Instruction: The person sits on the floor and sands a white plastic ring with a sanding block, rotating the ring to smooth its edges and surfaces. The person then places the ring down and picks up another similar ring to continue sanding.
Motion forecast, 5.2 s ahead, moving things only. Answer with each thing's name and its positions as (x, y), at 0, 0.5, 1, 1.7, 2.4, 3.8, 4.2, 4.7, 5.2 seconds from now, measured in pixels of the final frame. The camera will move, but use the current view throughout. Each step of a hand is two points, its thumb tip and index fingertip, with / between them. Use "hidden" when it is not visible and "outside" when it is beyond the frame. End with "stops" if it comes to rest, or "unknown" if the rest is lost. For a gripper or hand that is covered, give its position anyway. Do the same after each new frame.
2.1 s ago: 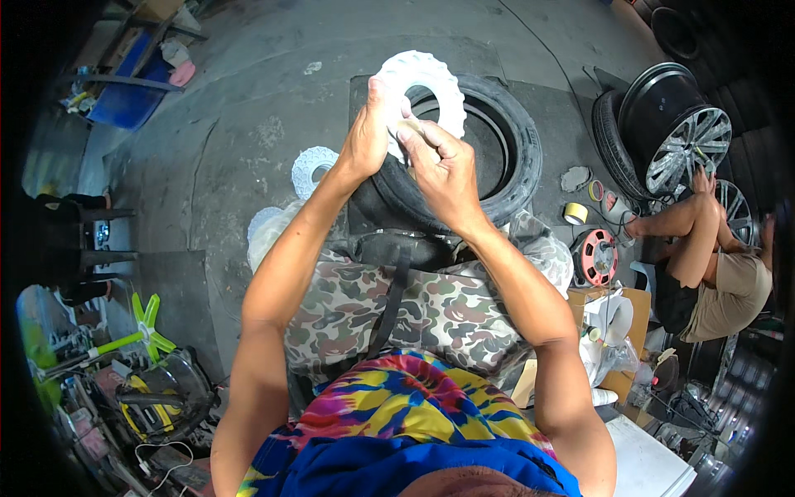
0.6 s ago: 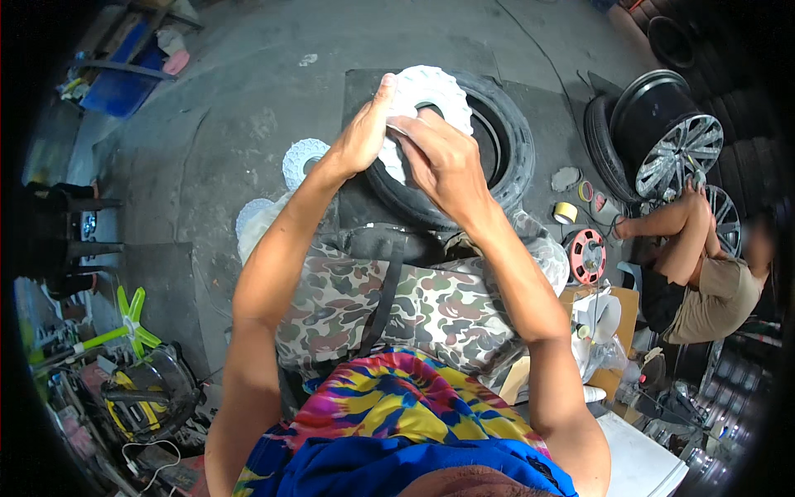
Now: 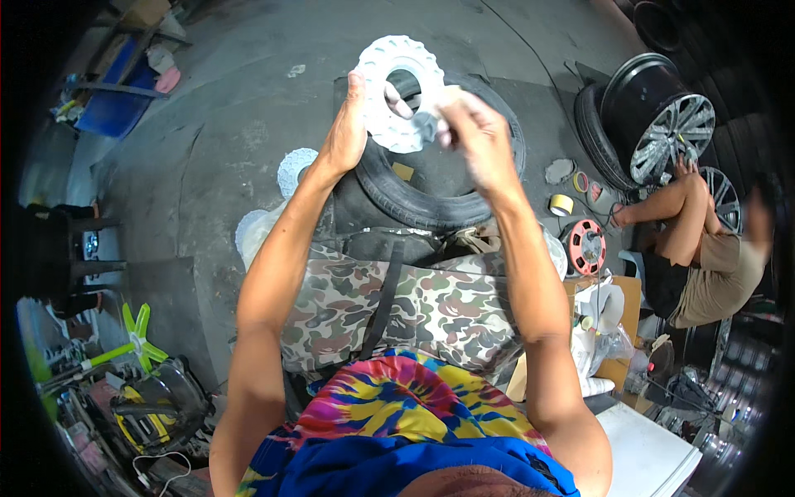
white plastic ring: (400, 93) (397, 81) (393, 75) (394, 83) (353, 49) (347, 55) (355, 56) (373, 69) (395, 69)
small sanding block: (434, 121) (466, 94) (398, 132) (398, 139) (434, 127) (433, 113) (433, 127) (401, 146) (407, 132)
left hand: (346, 73)/(400, 94) (351, 69)/(394, 75) (375, 82)/(390, 94) (384, 98)/(387, 113) (328, 63)/(361, 69) (299, 64)/(337, 80) (288, 67)/(347, 76) (302, 70)/(364, 87) (352, 66)/(397, 101)
right hand: (440, 106)/(426, 110) (457, 96)/(450, 92) (406, 145)/(399, 124) (403, 148)/(398, 139) (425, 138)/(429, 119) (428, 118)/(438, 115) (425, 130)/(440, 128) (391, 150)/(400, 136) (398, 137)/(397, 124)

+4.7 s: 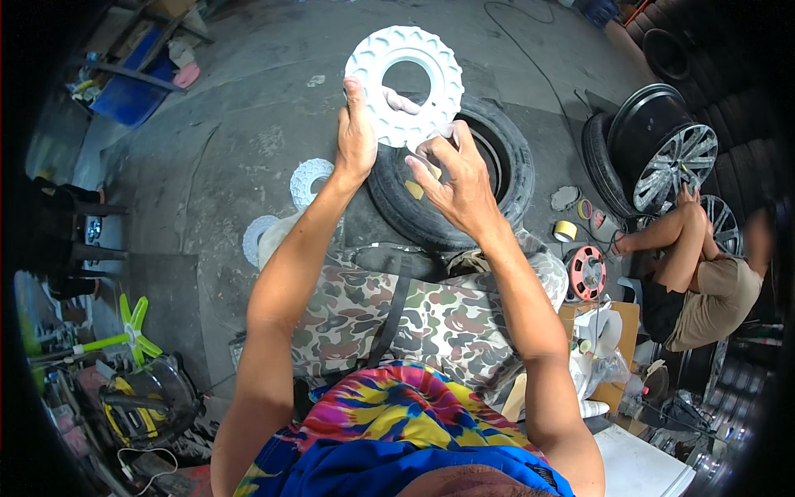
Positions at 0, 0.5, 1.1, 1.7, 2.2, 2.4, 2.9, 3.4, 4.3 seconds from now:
white plastic ring: (405, 86) (425, 88) (439, 85) (447, 113) (372, 153) (356, 164) (349, 177) (335, 214) (345, 214)
small sanding block: (425, 162) (431, 149) (450, 156) (440, 179) (404, 228) (398, 248) (376, 256) (384, 259) (363, 267)
left hand: (339, 78)/(394, 103) (387, 81)/(423, 119) (411, 80)/(436, 117) (389, 96)/(433, 135) (307, 148)/(367, 163) (289, 165)/(349, 175) (296, 190)/(348, 188) (315, 216)/(324, 231) (333, 223)/(341, 244)
right hand: (415, 165)/(425, 152) (422, 153)/(422, 141) (450, 142)/(437, 142) (419, 171)/(422, 159) (388, 225)/(387, 220) (390, 245)/(388, 234) (373, 263)/(368, 255) (383, 268)/(381, 257) (374, 274)/(365, 265)

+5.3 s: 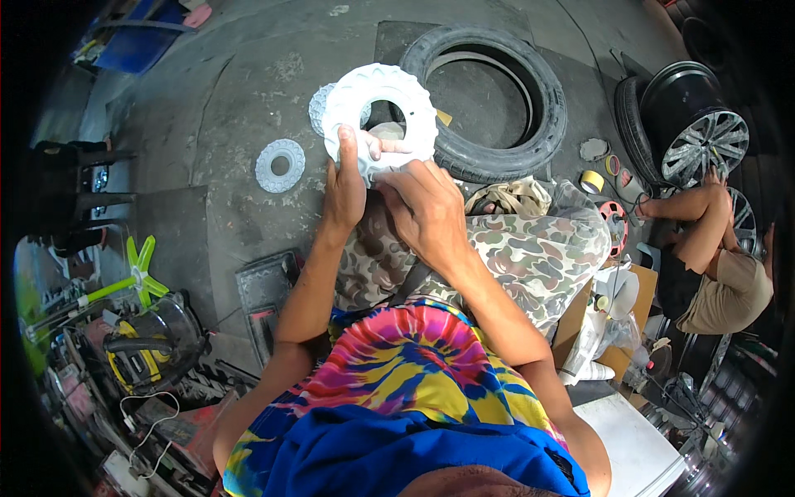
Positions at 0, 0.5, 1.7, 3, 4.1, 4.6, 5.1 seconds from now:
white plastic ring: (380, 123) (383, 123) (382, 137) (382, 140) (389, 140) (391, 141) (394, 134)
small sanding block: (383, 181) (374, 166) (394, 197) (412, 209) (394, 200) (388, 202) (398, 189)
left hand: (337, 125)/(374, 152) (334, 120)/(381, 145) (357, 137)/(377, 164) (355, 139)/(377, 160) (360, 140)/(380, 158) (358, 138)/(382, 161) (363, 142)/(390, 153)
right hand: (389, 192)/(382, 178) (388, 182)/(378, 164) (399, 205)/(399, 192) (406, 214)/(404, 204) (396, 214)/(392, 195) (391, 204)/(387, 191) (405, 202)/(402, 185)

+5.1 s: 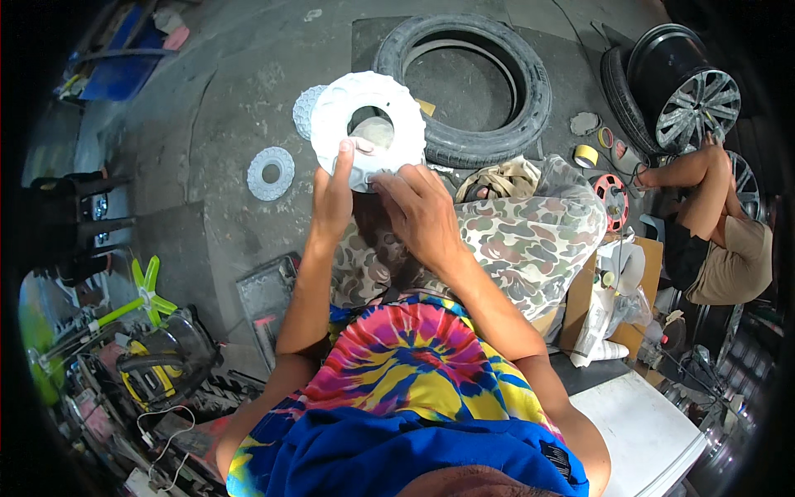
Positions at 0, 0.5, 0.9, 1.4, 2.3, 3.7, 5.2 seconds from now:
white plastic ring: (368, 130) (362, 139) (368, 138) (368, 137) (376, 137) (385, 139) (383, 153)
small sanding block: (376, 184) (411, 195) (386, 191) (408, 191) (369, 184) (365, 183) (425, 174)
left hand: (337, 142)/(367, 150) (341, 139)/(361, 164) (347, 142)/(365, 163) (349, 141)/(366, 162) (354, 132)/(366, 145) (320, 119)/(370, 125) (354, 146)/(375, 160)
right hand: (385, 196)/(379, 180) (403, 198)/(401, 188) (398, 203)/(392, 193) (390, 191)/(384, 185) (381, 194)/(371, 179) (380, 193)/(364, 177) (420, 179)/(415, 169)

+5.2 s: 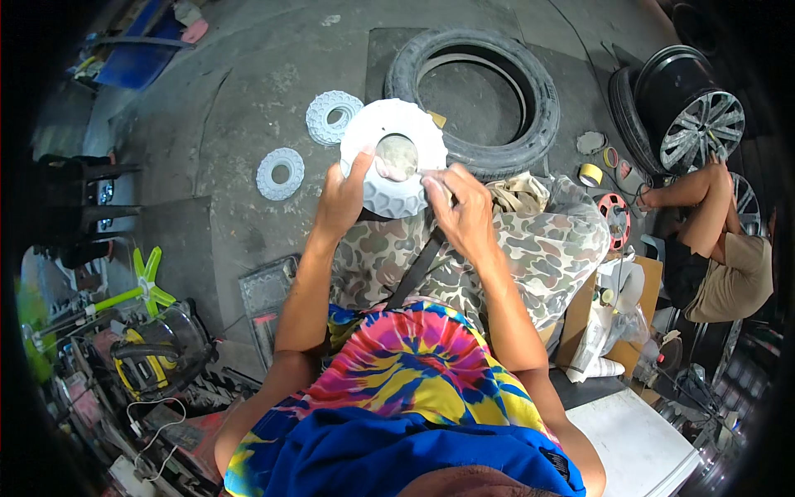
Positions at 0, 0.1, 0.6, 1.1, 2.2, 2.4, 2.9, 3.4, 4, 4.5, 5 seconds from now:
white plastic ring: (395, 158) (393, 147) (399, 143) (400, 143) (402, 146) (404, 148) (405, 146) (408, 150) (411, 158) stops
small sanding block: (435, 181) (423, 208) (399, 189) (400, 189) (385, 190) (379, 182) (382, 177) (374, 174) (374, 173) (377, 147) (385, 171)
left hand: (367, 150)/(386, 164) (368, 144)/(387, 163) (371, 140)/(387, 157) (373, 136)/(390, 156) (342, 133)/(390, 138) (346, 131)/(395, 142) (349, 132)/(395, 137) (349, 133)/(389, 132) (351, 131)/(386, 132) (351, 129)/(393, 136) (338, 126)/(389, 132)
right hand: (429, 186)/(425, 176) (418, 205)/(413, 194) (406, 200)/(399, 188) (406, 197)/(399, 186) (393, 198)/(386, 187) (388, 194)/(384, 183) (394, 187)/(390, 179) (384, 181)/(380, 172) (380, 175)/(378, 170) (383, 156)/(382, 152) (394, 166)/(389, 162)

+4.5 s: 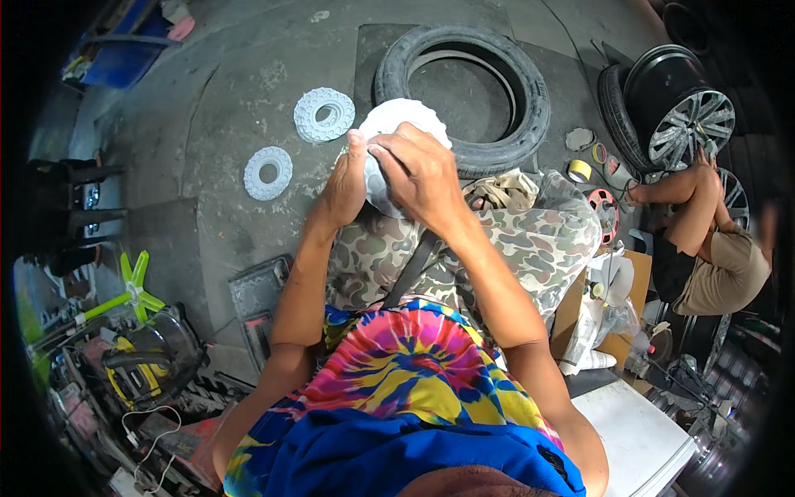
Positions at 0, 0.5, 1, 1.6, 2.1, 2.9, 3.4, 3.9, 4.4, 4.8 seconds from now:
white plastic ring: (400, 157) (400, 159) (403, 159) (398, 156) (394, 161) (390, 160) (390, 165) (389, 165) (383, 157) (403, 34)
small sanding block: (371, 147) (380, 171) (383, 163) (384, 192) (378, 147) (437, 120) (369, 131) (391, 122) (363, 194) (555, 130)
left hand: (345, 128)/(386, 135) (331, 125)/(381, 131) (353, 121)/(380, 161) (341, 126)/(378, 149) (320, 126)/(374, 129) (367, 151)/(374, 170) (330, 115)/(375, 132) (317, 122)/(377, 130) (300, 128)/(365, 133) (338, 30)/(378, 58)
right hand: (378, 156)/(377, 152) (389, 166)/(384, 162) (397, 176)/(386, 157) (383, 195)/(383, 188) (371, 166)/(363, 140) (427, 134)/(425, 110) (376, 150)/(364, 124) (392, 112)/(385, 114) (377, 214)/(362, 192) (546, 137)/(546, 125)

